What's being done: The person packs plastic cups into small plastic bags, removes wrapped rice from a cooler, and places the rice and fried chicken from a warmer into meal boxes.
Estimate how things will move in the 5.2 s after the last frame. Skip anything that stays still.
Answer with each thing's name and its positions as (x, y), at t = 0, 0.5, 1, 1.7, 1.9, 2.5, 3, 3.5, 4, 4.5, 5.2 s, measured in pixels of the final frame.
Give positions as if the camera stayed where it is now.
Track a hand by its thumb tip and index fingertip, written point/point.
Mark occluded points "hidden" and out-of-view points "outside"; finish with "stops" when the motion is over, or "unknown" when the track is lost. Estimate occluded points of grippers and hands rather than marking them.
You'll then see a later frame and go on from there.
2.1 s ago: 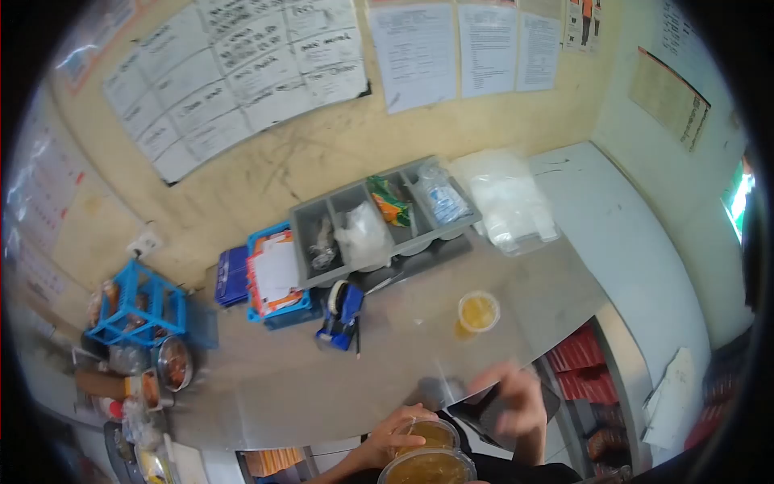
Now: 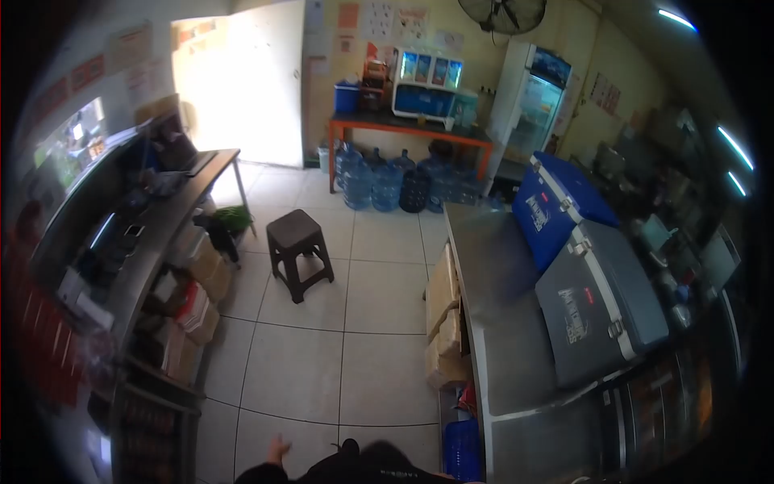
lidded plastic cup of yellow drink: hidden (423, 118) (423, 118) (402, 129) (394, 133) (367, 148) (295, 216) (231, 441) hidden hidden hidden
left hand: (293, 442)/(281, 432) (346, 277)/(338, 274) (362, 211)/(355, 211) (402, 170)/(392, 170) (408, 175)/(399, 177) (388, 206)/(381, 212) (395, 286)/(398, 297) unknown
right hand: (430, 470)/(434, 465) (437, 247)/(438, 246) (431, 156)/(436, 152) (417, 119)/(419, 118) (407, 115)/(409, 113) (372, 149)/(367, 147) (303, 223)/(292, 217) unknown

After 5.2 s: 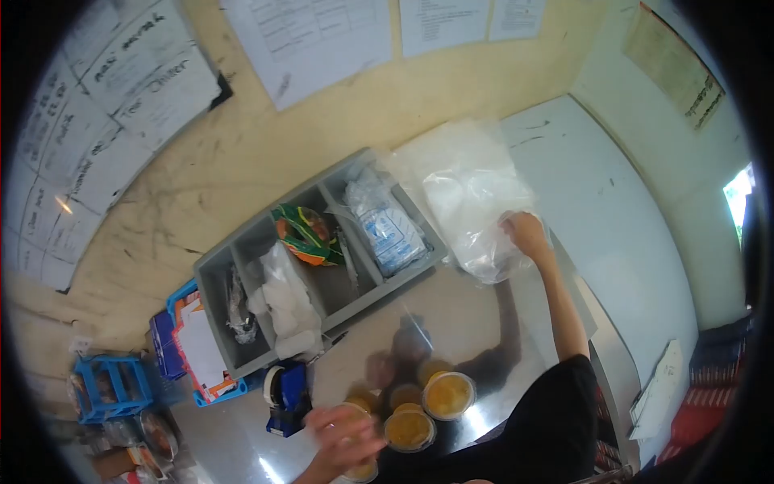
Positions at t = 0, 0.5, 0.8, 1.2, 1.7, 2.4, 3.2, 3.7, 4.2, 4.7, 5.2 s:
clear plastic bag: hidden hidden (499, 209) (539, 265) (593, 351) outside outside outside outside outside outside
left hand: (378, 435)/(382, 438) (503, 284)/(516, 259) (528, 270)/(525, 235) (515, 262)/(522, 233) (526, 273)/(526, 256) outside outside outside outside outside outside
right hand: (502, 231)/(506, 227) (512, 246)/(516, 244) (525, 259)/(529, 255) (546, 242)/(546, 236) (628, 337)/(637, 341) outside outside outside outside outside outside

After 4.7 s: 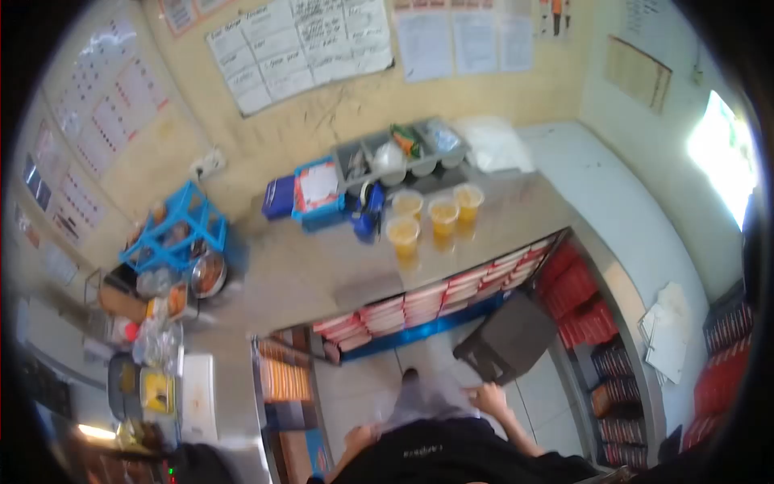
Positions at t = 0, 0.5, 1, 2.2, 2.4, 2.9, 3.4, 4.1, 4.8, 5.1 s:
lidded plastic cup of yellow drink: (403, 235) (403, 235) (403, 235) (344, 233) stops
lidded plastic cup of yellow drink: (408, 204) (408, 204) (408, 204) (408, 204) (408, 204) (309, 240) (323, 246) stops
lidded plastic cup of yellow drink: (444, 215) (444, 215) (444, 215) (444, 215) (444, 215) (444, 215) (437, 213) (341, 259) (340, 268) (334, 260)
clear plastic bag: (426, 402) (397, 341) (363, 297) (343, 257) (341, 256) (343, 251) (342, 253) (354, 270) (341, 252) (332, 248)
left hand: (371, 417)/(369, 414) (352, 363)/(348, 347) (312, 299)/(309, 286) (336, 289)/(317, 254) (332, 281)/(316, 254) (323, 278)/(308, 248) (325, 277)/(309, 288) (356, 299)/(354, 308) (323, 277)/(314, 273) (304, 255)/(296, 256)
right hand: (472, 389)/(465, 381) (481, 335)/(477, 334) (422, 290)/(420, 292) (352, 245)/(346, 221) (393, 212)/(384, 184) (319, 243)/(298, 218) (423, 213)/(438, 195) (342, 264)/(343, 242) (340, 285)/(336, 268) (362, 225)/(367, 212)

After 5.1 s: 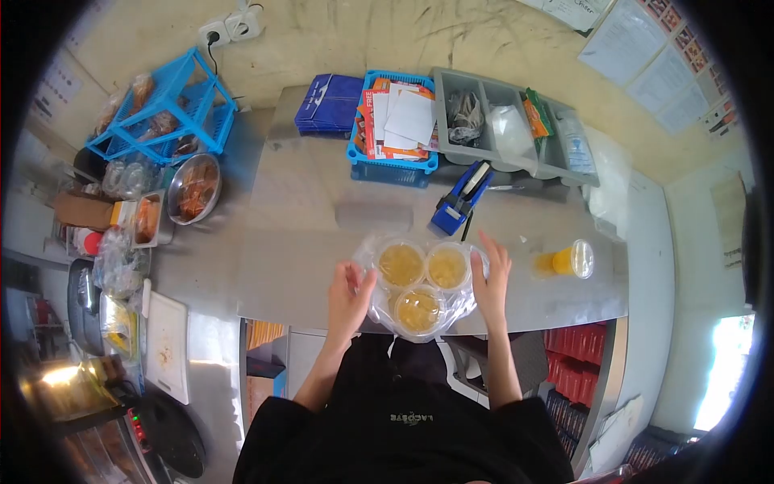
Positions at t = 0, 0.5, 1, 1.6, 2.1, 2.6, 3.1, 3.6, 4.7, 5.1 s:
clear plastic bag: (420, 284) (427, 277) (424, 279) (445, 286) (448, 298) (455, 289) (438, 292) (443, 307) (413, 298) (432, 290)
left hand: (370, 276)/(355, 271) (454, 291)/(450, 252) (359, 305)/(352, 271) (426, 327)/(432, 293) (423, 334)/(428, 288) (381, 328)/(382, 288) (417, 335)/(422, 284) (455, 342)/(457, 300) (454, 317)/(446, 283) (457, 301)/(456, 276)
right hand: (474, 263)/(486, 243) (492, 234)/(493, 236) (456, 280)/(446, 261) (464, 339)/(461, 326) (476, 374)/(476, 372) (523, 310)/(504, 296) (459, 344)/(458, 314) (431, 297)/(453, 262) (412, 305)/(405, 278) (439, 305)/(449, 254)

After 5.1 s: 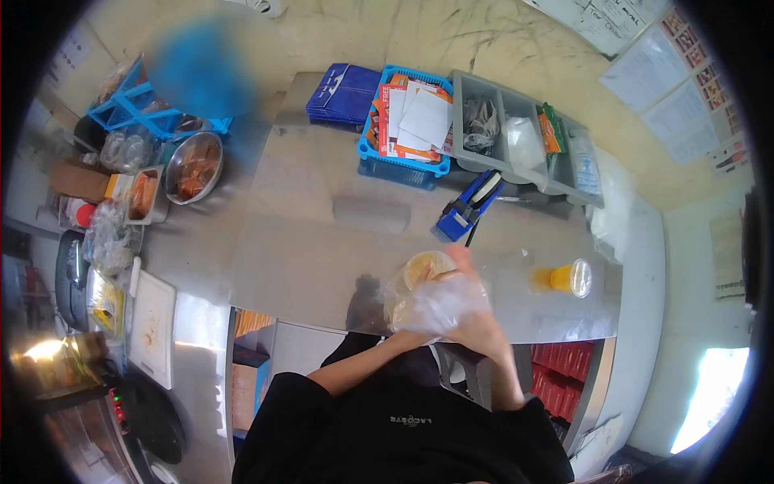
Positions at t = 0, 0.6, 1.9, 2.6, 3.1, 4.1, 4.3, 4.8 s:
clear plastic bag: (435, 298) (469, 296) (456, 324) (464, 329) (475, 329) (491, 273) (486, 271) (484, 270)
left hand: (459, 310)/(459, 285) (472, 303)/(473, 281) (447, 387)/(454, 348) (463, 345)/(467, 302) (456, 359)/(466, 310) (486, 301)/(479, 303) (484, 305)/(476, 307) (486, 303)/(481, 301)
right hand: (442, 315)/(457, 264) (455, 315)/(413, 291) (460, 303)/(466, 310) (466, 322)/(472, 322) (468, 320)/(478, 320) (556, 215)/(552, 206) (566, 166)/(564, 162) (556, 152)/(554, 153)

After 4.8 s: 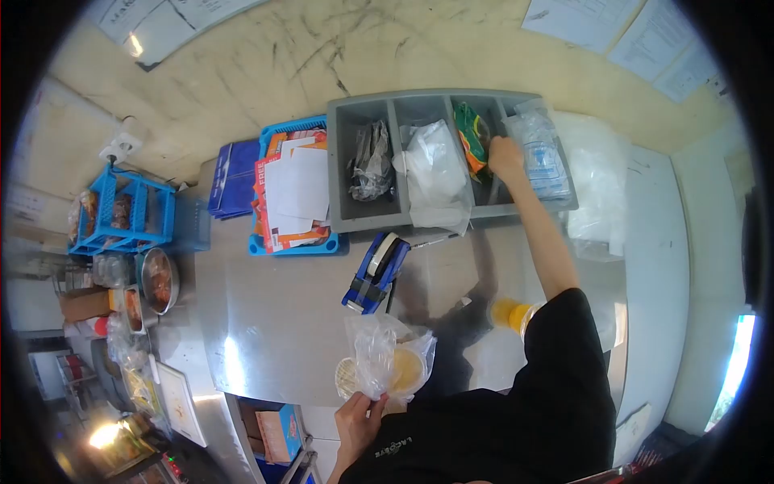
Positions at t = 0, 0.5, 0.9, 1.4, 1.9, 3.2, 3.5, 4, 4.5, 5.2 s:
clear plastic bag: (385, 361) (378, 376) (375, 377) (375, 373) (377, 375) (366, 377) (372, 383) stops
thin plastic tie: hidden (504, 179) (502, 183) (503, 166) (505, 180) (388, 392) (386, 396) (386, 405) (393, 399) (388, 395)
right hand: (494, 150)/(494, 150) (508, 177)/(508, 166) (502, 174)/(504, 163) (515, 162)/(515, 151) (513, 165)/(509, 158) (393, 392)/(392, 385) (401, 404)/(394, 396) (386, 413)/(395, 411) (394, 402)/(396, 393) (394, 393)/(390, 386)

